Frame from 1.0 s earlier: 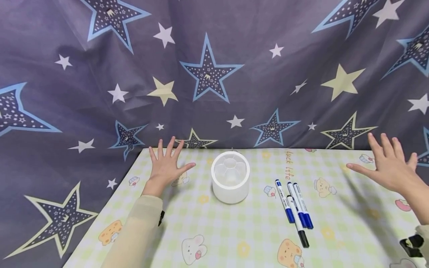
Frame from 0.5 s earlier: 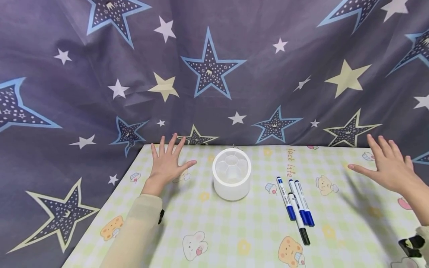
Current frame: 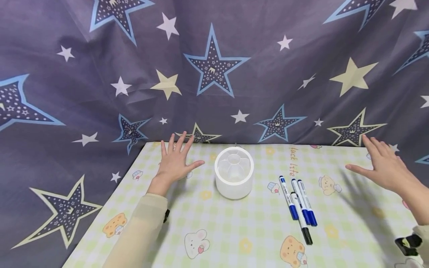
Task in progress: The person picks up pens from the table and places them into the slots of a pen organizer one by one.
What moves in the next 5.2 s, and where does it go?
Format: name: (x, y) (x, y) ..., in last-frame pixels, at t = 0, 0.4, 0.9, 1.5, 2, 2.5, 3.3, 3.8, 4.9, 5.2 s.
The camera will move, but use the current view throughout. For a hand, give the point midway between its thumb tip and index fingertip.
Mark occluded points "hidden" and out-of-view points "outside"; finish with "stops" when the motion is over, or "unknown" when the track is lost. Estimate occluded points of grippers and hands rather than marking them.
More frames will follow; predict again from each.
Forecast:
white marker with blue cap: (307, 202) (307, 202) (307, 202) (307, 202) (307, 202) (307, 202) (307, 202) (308, 201) (312, 195) (312, 193)
left hand: (194, 149) (200, 151) (208, 156) (214, 162) (218, 165) stops
right hand: (348, 148) (340, 150) (335, 158) (325, 167) (317, 172) (309, 177) (298, 186) (299, 188) (303, 182) (303, 179)

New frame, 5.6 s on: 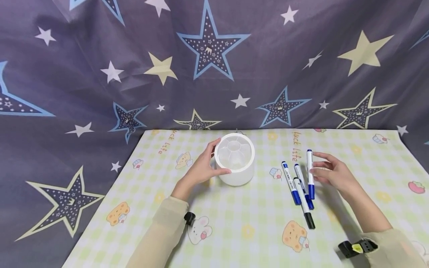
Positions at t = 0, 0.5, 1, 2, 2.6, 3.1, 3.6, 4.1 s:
white marker with blue cap: (310, 174) (301, 164) (293, 156) (275, 138) (268, 136) (261, 140) (260, 143) (251, 153)
right hand: (303, 161) (298, 152) (292, 144) (278, 129) (271, 129) (261, 135) (259, 138) (259, 138)

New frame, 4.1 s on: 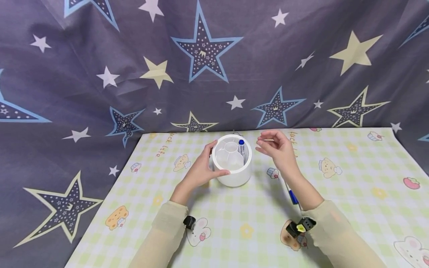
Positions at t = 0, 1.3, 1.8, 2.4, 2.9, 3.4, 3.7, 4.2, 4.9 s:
right hand: (254, 138) (278, 143) (286, 151) (292, 161) (293, 166) (294, 170) (294, 172) stops

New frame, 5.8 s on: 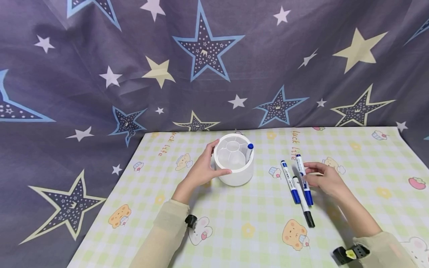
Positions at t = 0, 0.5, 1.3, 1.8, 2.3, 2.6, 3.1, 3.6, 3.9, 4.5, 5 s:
white marker with blue cap: (304, 179) (303, 175) (298, 170) (294, 165) (290, 157) (287, 153) (282, 143) (279, 136) (276, 134) (272, 130) (268, 127)
right hand: (296, 170) (296, 166) (292, 162) (288, 158) (285, 151) (282, 145) (278, 136) (275, 130) (274, 128) (270, 125) (267, 123)

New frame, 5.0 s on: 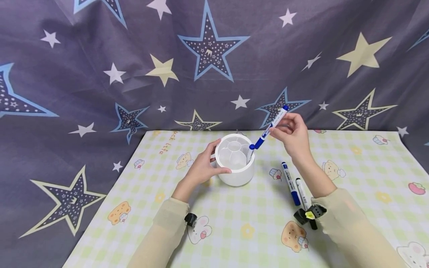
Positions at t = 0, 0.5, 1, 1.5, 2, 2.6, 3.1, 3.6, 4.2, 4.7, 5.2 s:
white marker with blue cap: (271, 127) (267, 125) (262, 125) (257, 127) (255, 128) (248, 141) stops
right hand: (269, 124) (265, 122) (261, 123) (257, 125) (254, 126) (252, 125) (258, 127) (267, 130) (276, 137) (283, 148) (286, 156)

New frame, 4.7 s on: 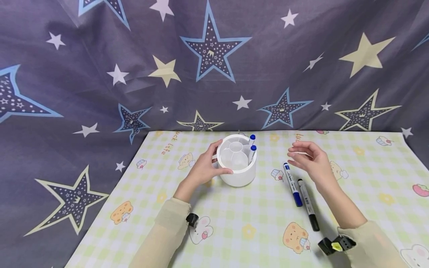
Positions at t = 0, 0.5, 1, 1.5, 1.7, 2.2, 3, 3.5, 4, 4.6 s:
white marker with black cap: (308, 204) (308, 204) (308, 204) (308, 204) (308, 204) (308, 204) (308, 203) (308, 199) (305, 195) (302, 191)
right hand: (284, 149) (288, 157) (295, 166) (298, 175) (299, 179) (300, 185) (298, 188) (298, 183) (296, 180) (296, 177)

